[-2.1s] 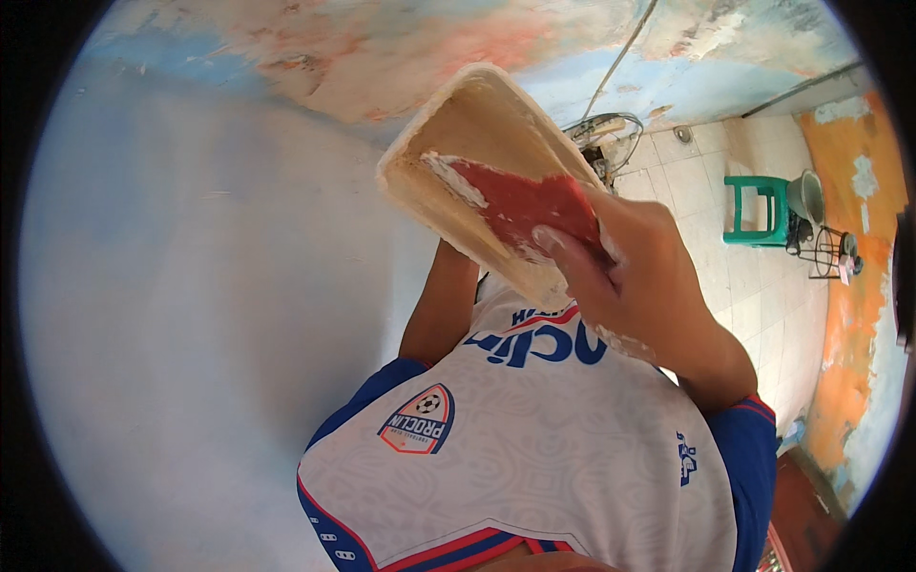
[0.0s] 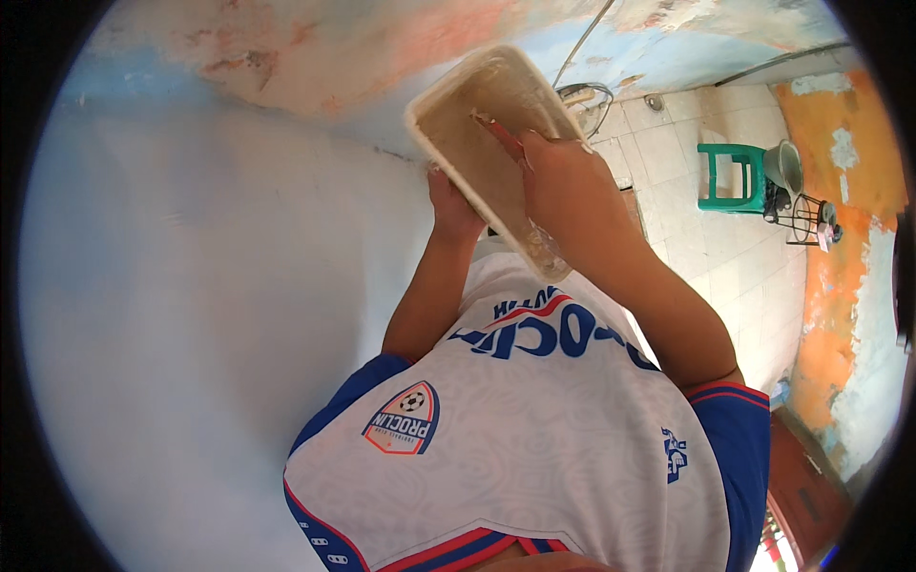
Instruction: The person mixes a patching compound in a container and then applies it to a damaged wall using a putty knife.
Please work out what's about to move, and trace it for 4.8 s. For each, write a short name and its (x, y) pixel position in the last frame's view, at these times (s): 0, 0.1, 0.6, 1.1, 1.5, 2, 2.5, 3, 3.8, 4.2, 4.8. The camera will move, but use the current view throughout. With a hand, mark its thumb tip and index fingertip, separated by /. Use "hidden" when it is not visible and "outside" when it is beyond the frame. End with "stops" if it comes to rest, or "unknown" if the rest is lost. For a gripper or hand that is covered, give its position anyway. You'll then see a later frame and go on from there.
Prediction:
cream rectangular plastic container: (494, 150) (504, 161) (533, 164) (602, 130) (632, 132) (615, 136) (571, 122) (509, 114) (508, 124) (518, 118) (505, 118)
red plastic putty scraper: (504, 137) (500, 160) (528, 172) (630, 132) (662, 132) (638, 133) (592, 107) (500, 104) (501, 109) (513, 103) (498, 115)
left hand: (430, 160)/(464, 120) (440, 167)/(467, 129) (449, 166)/(486, 124) (544, 126)/(576, 96) (585, 130)/(607, 100) (555, 142)/(566, 112) (500, 127)/(522, 89) (443, 100)/(474, 71) (442, 104)/(474, 79) (441, 102)/(473, 75) (423, 112)/(462, 79)
right hand: (533, 181)/(525, 150) (529, 187)/(525, 169) (552, 190)/(554, 179) (652, 155)/(642, 140) (686, 156)/(676, 137) (659, 150)/(654, 134) (611, 126)/(602, 107) (518, 124)/(525, 117) (517, 131)/(505, 113) (533, 128)/(511, 100) (525, 146)/(486, 106)

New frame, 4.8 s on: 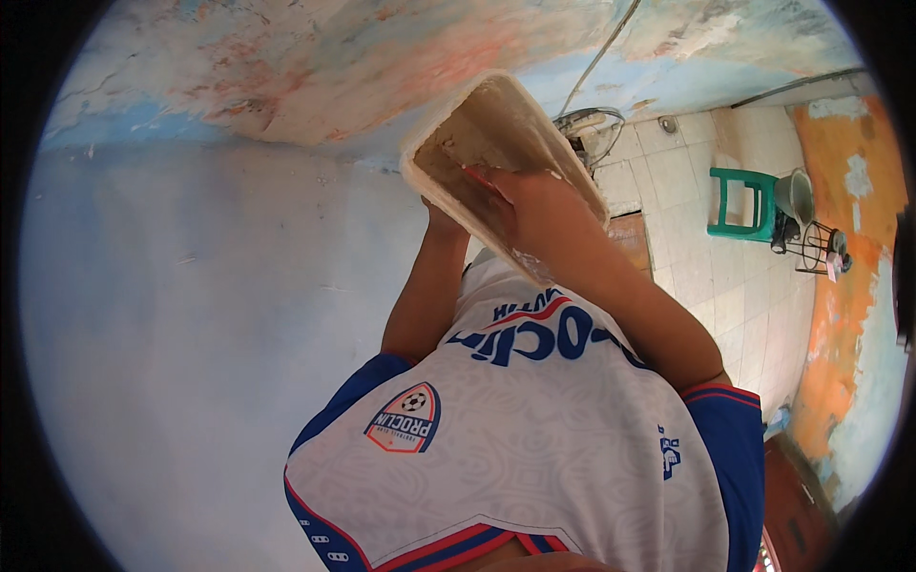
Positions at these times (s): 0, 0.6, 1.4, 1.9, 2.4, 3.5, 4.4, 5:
cream rectangular plastic container: (497, 166) (500, 153) (597, 98) (603, 91) (597, 116) (581, 192) (561, 244) (556, 210)
red plastic putty scraper: (481, 176) (520, 156) (736, 91) (719, 126) (766, 134) (771, 144) (679, 200) (666, 269)
left hand: (416, 160)/(456, 125) (420, 153)/(464, 117) (519, 108)/(552, 77) (552, 126)/(539, 83) (531, 144)/(533, 103) (486, 185)/(530, 151) (492, 207)/(540, 197) (481, 192)/(528, 177)
right hand: (506, 208)/(470, 167) (530, 177)/(526, 147) (731, 122)/(717, 106) (737, 149)/(727, 124) (782, 162)/(772, 136) (794, 156)/(784, 112) (680, 175)/(660, 137) (658, 251)/(640, 219)

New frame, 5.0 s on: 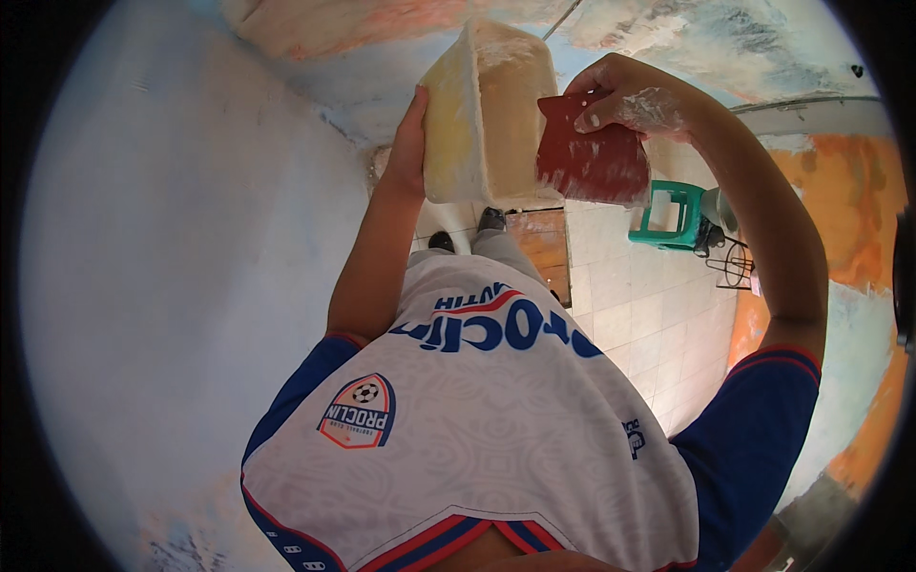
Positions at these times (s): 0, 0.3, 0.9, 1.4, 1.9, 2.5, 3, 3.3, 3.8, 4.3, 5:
cream rectangular plastic container: (487, 117) (485, 118) (460, 112) (417, 101) (427, 112) (436, 136) (436, 157) (437, 148) (442, 123) (430, 165) (324, 164)
red plastic putty scraper: (591, 152) (581, 70) (523, 99) (469, 138) (490, 133) (501, 133) (509, 133) (514, 116) (550, 75) (526, 91) outside
left hand: (421, 88)/(466, 86) (412, 100)/(458, 90) (388, 107)/(436, 85) (356, 116)/(390, 80) (378, 114)/(406, 96) (391, 111)/(412, 102) (393, 126)/(404, 118) (391, 131)/(415, 125) (393, 130)/(424, 110) (383, 190)/(414, 156) (282, 194)/(305, 155)
right hand: (583, 126)/(566, 109) (604, 45)/(596, 31) (540, 95)/(546, 67) (477, 119)/(467, 98) (508, 106)/(497, 94) (527, 110)/(512, 99) (531, 120)/(515, 106) (535, 118)/(524, 97) (572, 89)/(553, 60) (548, 95)/(530, 74) outside

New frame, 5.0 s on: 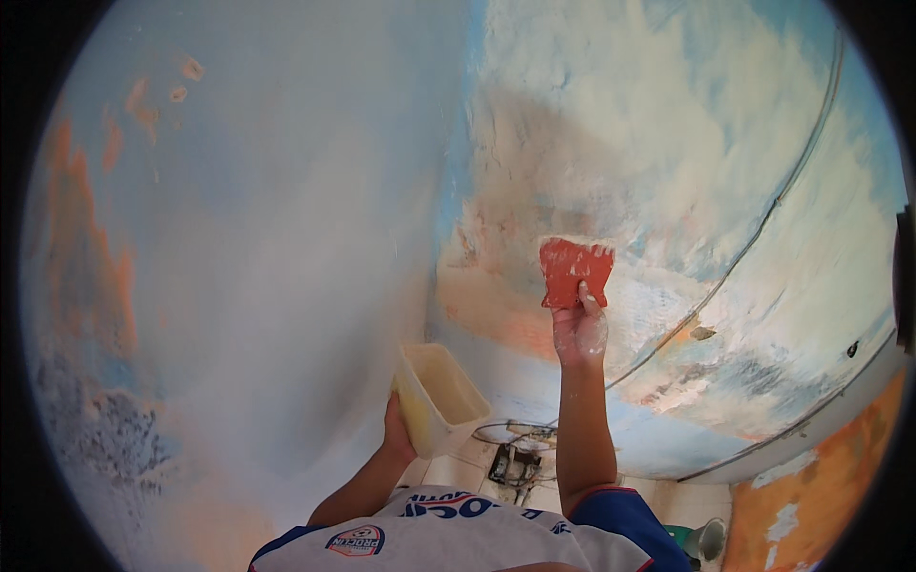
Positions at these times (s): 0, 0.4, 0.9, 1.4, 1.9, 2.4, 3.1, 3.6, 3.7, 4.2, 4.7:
cream rectangular plastic container: (437, 398) (437, 393) (452, 390) (560, 458) (601, 462) (644, 459) (709, 471) (707, 448) (705, 445) (721, 442) (728, 447)
red plastic putty scraper: (575, 272) (598, 173) (582, 321) (661, 492) (689, 478) (714, 463) (760, 480) (756, 453) (754, 451) (763, 448) (754, 439)
left hand: (395, 390)/(427, 380) (398, 380)/(431, 370) (419, 377)/(451, 376) (534, 443)/(562, 447) (578, 448)/(601, 451) (633, 447)/(646, 447) (706, 465)/(710, 461) (702, 442)/(707, 438) (701, 440)/(705, 436) (721, 440)/(720, 434) (732, 447)/(724, 441)
right hand: (586, 283)/(585, 265) (607, 193)/(603, 174) (594, 340)/(595, 323) (662, 505)/(667, 496) (690, 488)/(693, 480) (718, 472)/(717, 465) (763, 487)/(761, 483) (760, 459)/(758, 455) (759, 456)/(758, 451) (769, 449)/(765, 448) (759, 440)/(756, 439)

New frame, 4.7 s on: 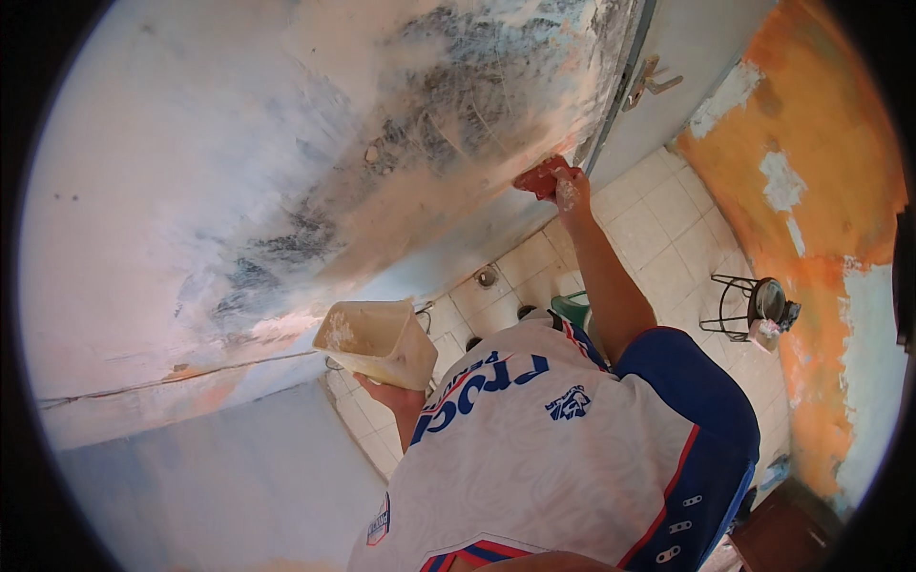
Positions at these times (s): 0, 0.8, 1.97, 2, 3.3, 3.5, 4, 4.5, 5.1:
cream rectangular plastic container: (376, 343) (385, 344) (393, 342) (392, 345) (392, 335) (390, 345) (394, 347) (397, 339) (393, 352)
red plastic putty scraper: (542, 177) (556, 157) (554, 149) (544, 168) (531, 150) (542, 69) (527, 93) (515, 116) (522, 108)
left hand: (353, 368)/(368, 335) (361, 371)/(373, 330) (370, 369)/(382, 334) (370, 370)/(381, 336) (368, 366)/(380, 329) (369, 374)/(379, 338) (372, 375)/(381, 339) (374, 372)/(382, 336) (373, 382)/(381, 345)
right hand: (556, 169)/(553, 167) (577, 139)/(556, 148) (572, 143)/(564, 137) (563, 154)/(554, 151) (547, 127)/(535, 135) (574, 71)/(560, 71) (550, 74)/(533, 79) (534, 91)/(517, 103) (537, 84)/(524, 92)

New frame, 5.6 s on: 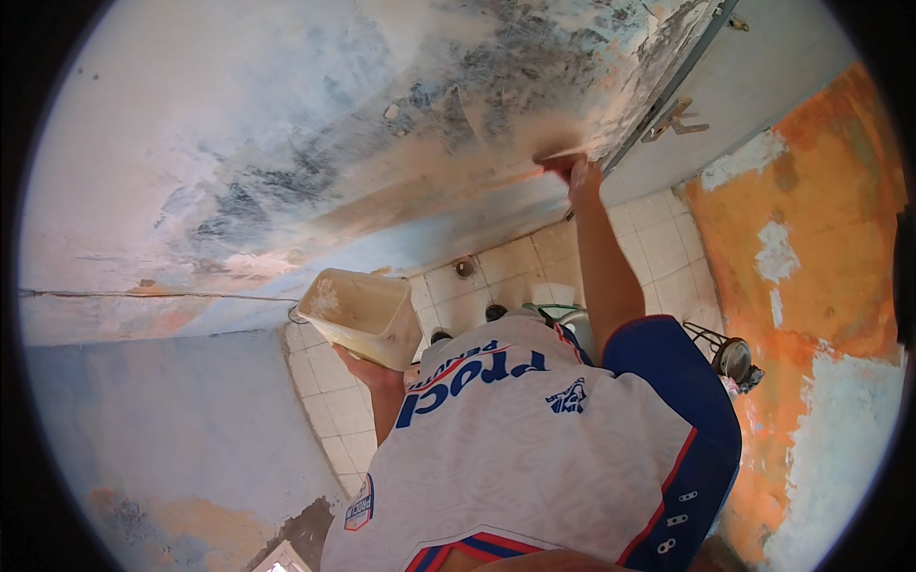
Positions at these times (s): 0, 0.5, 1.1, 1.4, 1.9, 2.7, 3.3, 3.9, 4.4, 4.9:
cream rectangular plastic container: (361, 316) (363, 313) (366, 308) (361, 323) (349, 324) (328, 318) (322, 304) (315, 322) (324, 312) (326, 307)
red plastic putty scraper: (561, 163) (568, 189) (584, 158) (539, 156) (537, 208) (534, 190) (552, 178) (561, 55) (536, 156) (547, 183)
left hand: (335, 345)/(350, 311) (337, 341)/(354, 309) (341, 335)/(356, 303) (334, 340)/(350, 307) (324, 350)/(338, 318) (295, 341)/(315, 315) (292, 324)/(311, 297) (287, 338)/(309, 312) (293, 328)/(315, 303) (297, 323)/(318, 298)
right hand: (577, 152)/(564, 154) (583, 171)/(572, 168) (608, 155)/(596, 151) (570, 143)/(558, 146) (550, 188)/(541, 192) (544, 178)/(550, 175) (575, 172)/(580, 180) (607, 47)/(601, 45) (560, 141)/(567, 154) (571, 181)/(573, 186)

